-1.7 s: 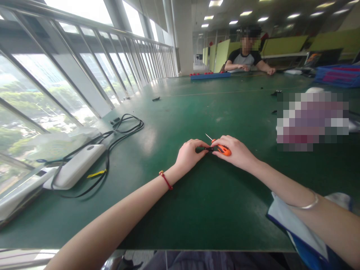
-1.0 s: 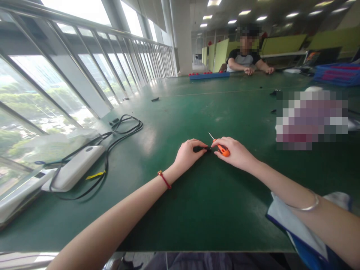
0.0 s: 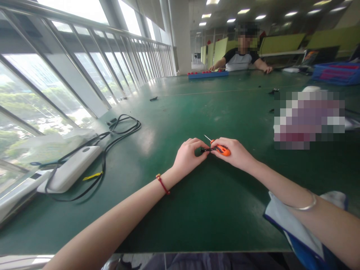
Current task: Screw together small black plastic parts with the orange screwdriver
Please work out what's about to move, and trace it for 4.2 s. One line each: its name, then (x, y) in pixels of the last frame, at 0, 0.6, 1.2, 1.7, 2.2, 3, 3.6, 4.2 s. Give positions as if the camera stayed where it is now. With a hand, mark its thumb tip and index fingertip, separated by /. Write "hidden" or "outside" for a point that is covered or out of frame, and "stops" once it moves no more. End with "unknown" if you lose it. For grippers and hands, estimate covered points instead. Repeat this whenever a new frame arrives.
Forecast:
small black plastic part: (202, 151) (200, 150) (130, 137) (131, 137) (131, 136) (200, 148) (201, 148) (204, 142)
left hand: (207, 152)/(208, 152) (201, 152)/(202, 152) (132, 140)/(131, 139) (129, 137)/(127, 135) (131, 137)/(128, 136) (202, 150)/(203, 149) (204, 150)/(205, 149) (205, 144)/(208, 144)

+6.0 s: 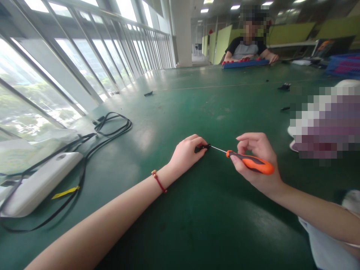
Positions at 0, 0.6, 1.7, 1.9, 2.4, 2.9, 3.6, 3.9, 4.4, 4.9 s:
orange and black screwdriver: (246, 160) (246, 160) (247, 160) (243, 151) (245, 148) (248, 161) (244, 152) (246, 161) (245, 160) (242, 149)
right hand: (232, 157)/(237, 144) (232, 157)/(234, 152) (231, 156)/(233, 148) (233, 157)/(236, 145) (234, 154)/(240, 137) (232, 156)/(240, 135) (231, 154)/(234, 145) (229, 157)/(231, 155) (230, 157)/(232, 152) (232, 155)/(237, 141)

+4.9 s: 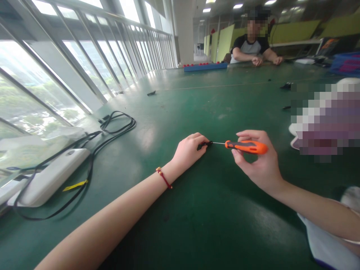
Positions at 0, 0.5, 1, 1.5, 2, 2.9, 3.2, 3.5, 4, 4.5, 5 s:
orange and black screwdriver: (242, 146) (247, 156) (246, 155) (246, 156) (244, 155) (243, 145) (246, 155) (247, 155) (246, 155) (243, 146) (246, 155)
right hand: (233, 151)/(237, 138) (233, 152)/(237, 136) (229, 153)/(232, 148) (230, 153)/(233, 150) (231, 152)/(234, 144) (233, 150)/(237, 139) (230, 152)/(233, 146) (230, 151)/(234, 144) (231, 151)/(234, 148) (235, 150)/(239, 138) (231, 151)/(239, 134)

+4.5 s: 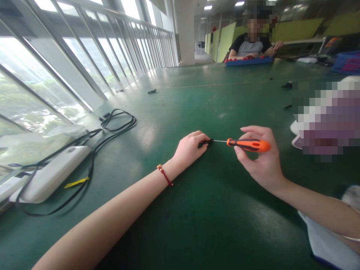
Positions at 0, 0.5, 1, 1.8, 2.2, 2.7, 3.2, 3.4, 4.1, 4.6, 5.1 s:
orange and black screwdriver: (245, 144) (247, 153) stops
left hand: (206, 144)/(210, 143) (206, 144)/(210, 144) (206, 144)/(210, 143) (202, 142)/(203, 139) (204, 141)/(208, 137) (205, 143)/(207, 142) stops
right hand: (236, 148)/(241, 136) (233, 149)/(241, 132) (232, 150)/(236, 137) (233, 149)/(233, 150) (232, 150)/(232, 150) (231, 151)/(231, 151) (232, 151)/(232, 152) (230, 152)/(232, 150) (231, 154)/(236, 135) (232, 152)/(237, 136) (233, 151)/(236, 136)

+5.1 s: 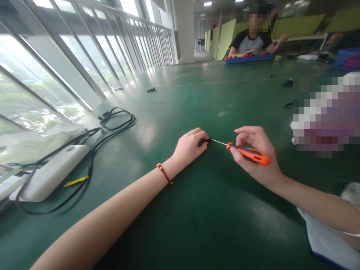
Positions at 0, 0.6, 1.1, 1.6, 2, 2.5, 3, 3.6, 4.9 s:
orange and black screwdriver: (245, 152) (245, 152) (245, 145) (245, 152) (244, 150) (245, 144) (239, 146) (242, 146) (242, 151)
right hand: (232, 149)/(235, 134) (232, 151)/(232, 139) (234, 149)/(235, 137) (231, 151)/(230, 148) (232, 149)/(233, 142) (234, 148)/(237, 137) (232, 149)/(233, 142) (231, 148)/(232, 144) (229, 151)/(231, 150)

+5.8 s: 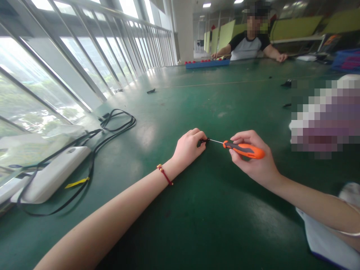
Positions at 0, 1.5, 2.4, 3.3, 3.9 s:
orange and black screwdriver: (240, 149) (243, 153) (243, 153) (241, 169) (244, 166)
right hand: (230, 152)/(232, 143) (229, 153)/(230, 146) (231, 151)/(231, 150) (227, 169)/(225, 169) (230, 165)/(227, 166)

